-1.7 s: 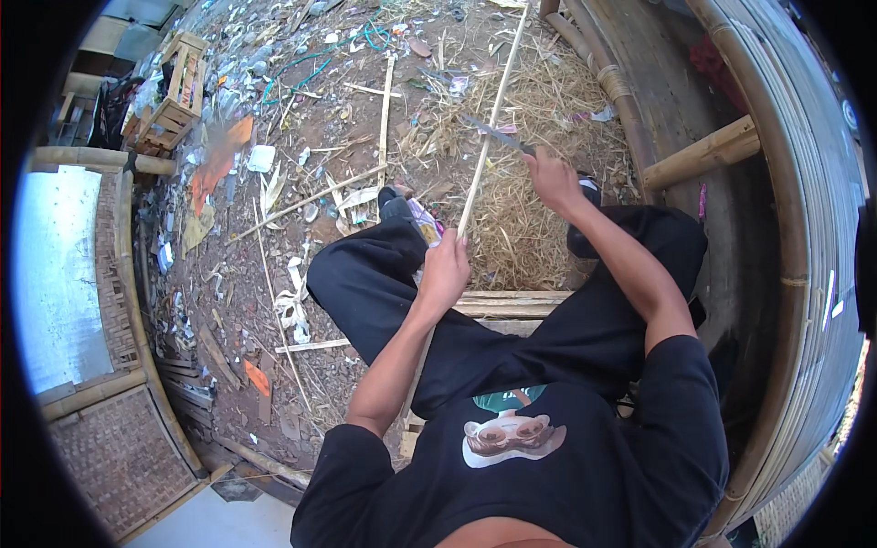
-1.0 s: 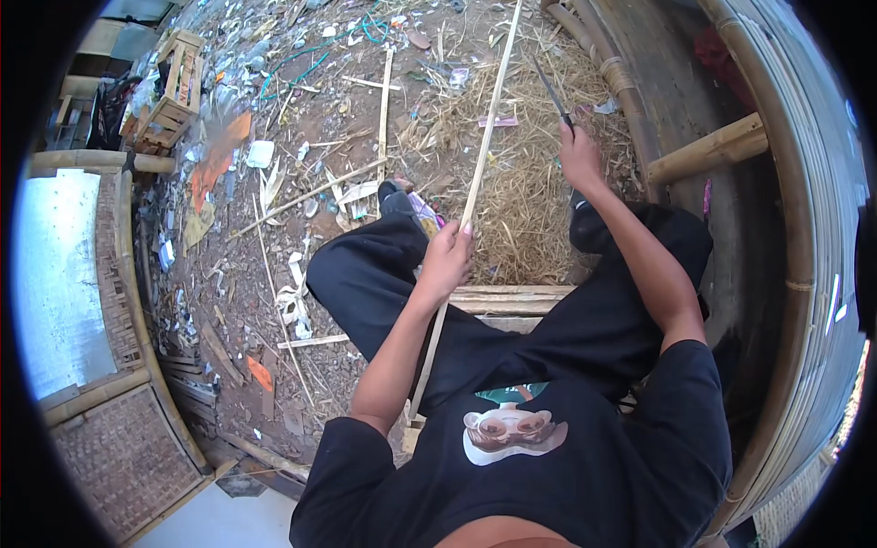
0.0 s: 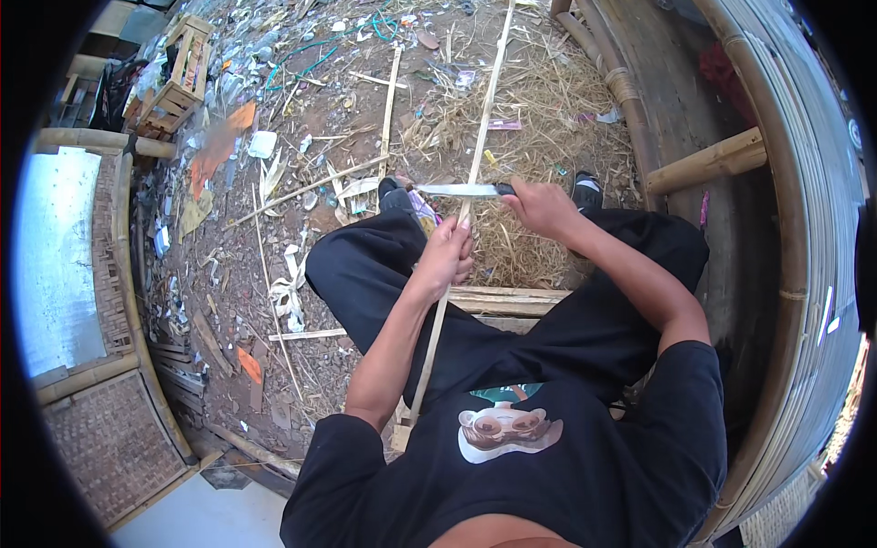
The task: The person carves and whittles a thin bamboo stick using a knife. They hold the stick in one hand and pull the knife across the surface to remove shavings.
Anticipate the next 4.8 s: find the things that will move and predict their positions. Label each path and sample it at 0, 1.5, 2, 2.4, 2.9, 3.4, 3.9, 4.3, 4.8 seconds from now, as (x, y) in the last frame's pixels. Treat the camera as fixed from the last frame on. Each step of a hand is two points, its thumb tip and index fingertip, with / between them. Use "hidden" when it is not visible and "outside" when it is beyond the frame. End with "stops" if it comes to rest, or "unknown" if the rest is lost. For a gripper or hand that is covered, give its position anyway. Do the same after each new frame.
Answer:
long thin bamboo strip: (469, 196) (471, 226) (471, 209) (470, 221) (475, 226) (471, 212) (481, 206) (476, 205) (479, 218)
knife with black handle: (473, 189) (508, 158) (474, 187) (502, 165) (537, 120) (524, 88) (491, 178) (478, 191) (505, 170)
left hand: (467, 218)/(468, 232) (472, 236)/(472, 245) (471, 237)/(471, 246) (472, 236)/(471, 245) (474, 249)/(473, 258) (475, 221)/(475, 231) (481, 224)/(480, 210) (470, 223)/(469, 222) (473, 239)/(470, 233)
right hand: (505, 193)/(521, 190) (529, 165)/(544, 165) (513, 182)/(529, 184) (506, 173)/(513, 184) (556, 158)/(565, 157) (541, 116)/(550, 126) (517, 198)/(529, 199) (512, 196)/(516, 195) (540, 172)/(540, 173)

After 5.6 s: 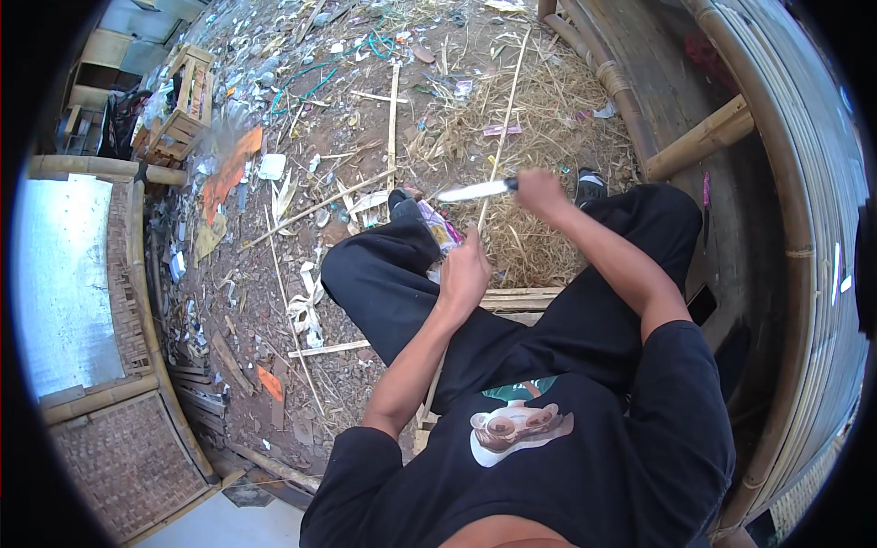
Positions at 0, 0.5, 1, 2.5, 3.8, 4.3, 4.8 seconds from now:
knife with black handle: (485, 189) (476, 193) (491, 167) (531, 129) (491, 160) (484, 167) (520, 147)
left hand: (479, 242)/(476, 239) (477, 243)/(472, 235) (482, 239)/(480, 233) (480, 237)/(479, 231) (485, 239)/(490, 239) (485, 243)/(489, 242) (490, 248)/(498, 252)
right hand: (530, 180)/(534, 179) (523, 183)/(526, 182) (531, 176)/(536, 173) (553, 129)/(555, 133) (537, 159)/(542, 158) (541, 149)/(541, 154) (548, 139)/(547, 142)

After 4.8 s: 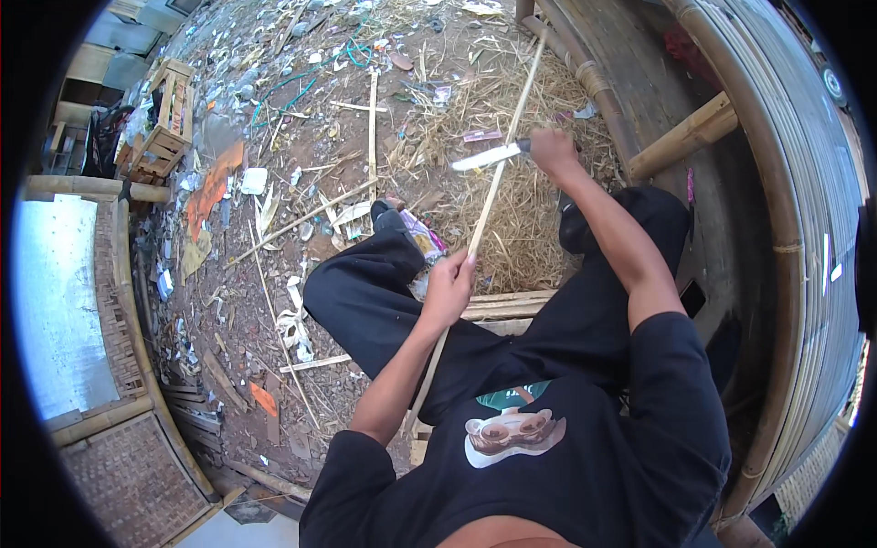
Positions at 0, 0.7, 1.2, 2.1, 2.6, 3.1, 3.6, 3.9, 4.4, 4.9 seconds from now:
long thin bamboo strip: (481, 223) (469, 216) (467, 217) (452, 221) (445, 220) (449, 226) (458, 221) (446, 218) (453, 227) (303, 148)
knife with black handle: (499, 155) (479, 144) (484, 142) (452, 207) (445, 183) (463, 162) (484, 142) (453, 199) (497, 156) (461, 158)
left hand: (474, 259)/(482, 262) (466, 251)/(474, 249) (466, 244)/(477, 243) (454, 255)/(465, 251) (449, 253)/(459, 247) (447, 254)/(457, 248) (461, 244)/(471, 239) (450, 252)/(459, 244) (448, 247)/(457, 238) (321, 172)/(351, 112)
right hand: (527, 146)/(527, 149) (519, 159)/(521, 160) (515, 154)/(518, 156) (493, 195)/(497, 195) (487, 192)/(493, 191) (481, 201)/(486, 204) (501, 182)/(502, 187) (497, 190)/(502, 189) (515, 172)/(521, 167) (473, 175)/(488, 174)

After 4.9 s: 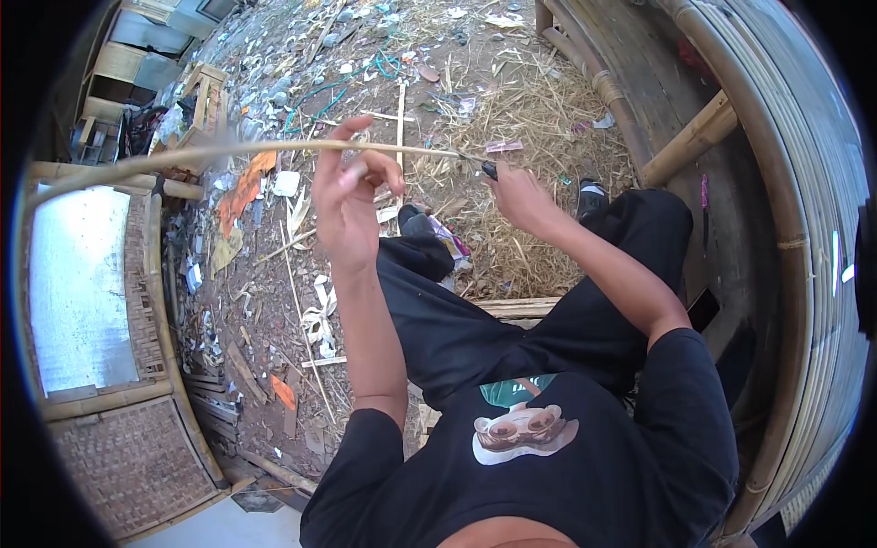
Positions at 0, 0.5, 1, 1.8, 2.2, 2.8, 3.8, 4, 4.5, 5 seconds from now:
long thin bamboo strip: (329, 144) (376, 103) (439, 100) (432, 115) (420, 123) (426, 128) (433, 122) (436, 124) (458, 137) (420, 110)
knife with black handle: (480, 162) (474, 158) (490, 134) (515, 92) (485, 150) (489, 152) (487, 144) (491, 158) (494, 164) (499, 144)
left hand: (343, 164)/(371, 115) (274, 17)/(333, 40) outside/(386, 10) outside/(381, 21) outside/(359, 32) outside/(371, 37) (292, 10)/(358, 28) outside outside (297, 9)/(361, 56)
right hand: (491, 178)/(505, 178) (487, 184)/(500, 192) (503, 155)/(514, 161) (501, 136)/(505, 142) (484, 178)/(492, 185) (493, 169)/(503, 175) (487, 168)/(498, 162) (489, 176)/(498, 176) (491, 191)/(505, 187) (500, 165)/(506, 166)

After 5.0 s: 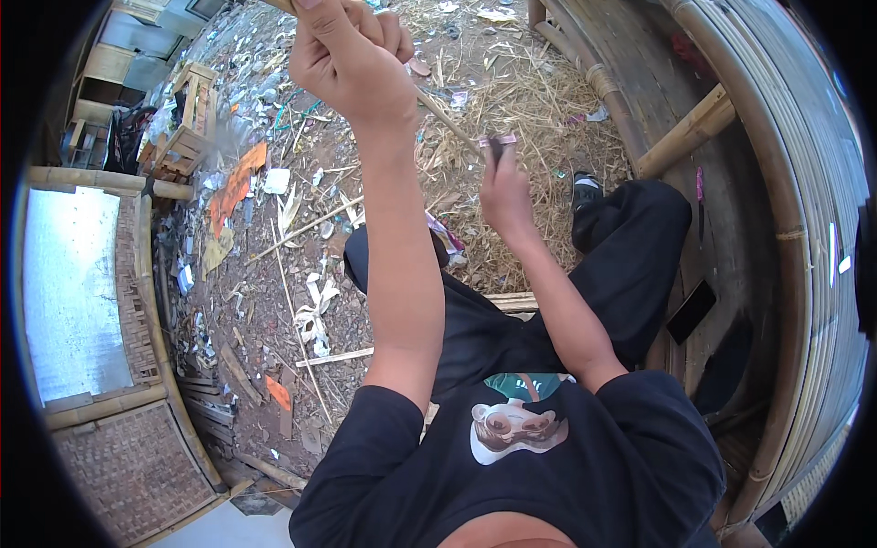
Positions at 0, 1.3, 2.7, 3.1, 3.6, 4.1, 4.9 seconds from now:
long thin bamboo strip: (422, 97) (393, 111) (418, 116) (395, 109) (402, 113) (412, 106) (393, 103)
knife with black handle: (493, 137) (496, 196) (485, 170) (564, 101) (536, 93) (487, 151) (538, 89)
left hand: outside/(361, 43) (270, 27)/(326, 72) (285, 6)/(338, 56) (272, 20)/(326, 64) (287, 16)/(338, 63) (287, 20)/(340, 66) (263, 35)/(320, 67)
right hand: (495, 157)/(501, 158) (498, 214)/(503, 215) (486, 198)/(497, 192) (510, 145)/(515, 145) (504, 145)/(506, 147) (484, 177)/(484, 186) (503, 134)/(507, 134)

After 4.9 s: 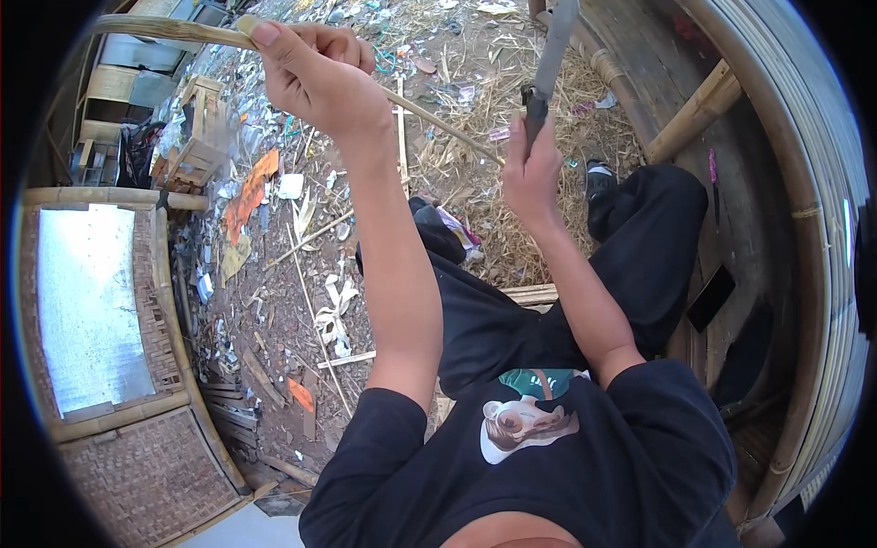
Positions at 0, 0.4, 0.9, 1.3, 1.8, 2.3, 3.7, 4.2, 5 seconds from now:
long thin bamboo strip: (391, 96) (388, 97) (408, 94) (386, 94) (394, 51) (407, 88) (420, 83) (422, 86) (425, 95)
knife with black handle: (545, 75) (496, 153) (507, 176) (540, 88) (502, 163) (498, 145) (515, 129) (506, 165) (508, 170)
left hand: (252, 39)/(316, 65) (240, 45)/(307, 73) (257, 25)/(322, 59) (235, 43)/(304, 70) (375, 14)/(382, 24) (436, 82)/(449, 100) (436, 75)/(446, 94) (430, 72)/(443, 91) (443, 80)/(453, 102)
right hand: (512, 123)/(517, 123) (494, 176)/(496, 183) (510, 191)/(515, 191) (510, 130)/(519, 127) (508, 191)/(513, 188) (501, 175)/(508, 177) (509, 154)/(507, 163) (510, 185)/(516, 186) (506, 186)/(511, 194)

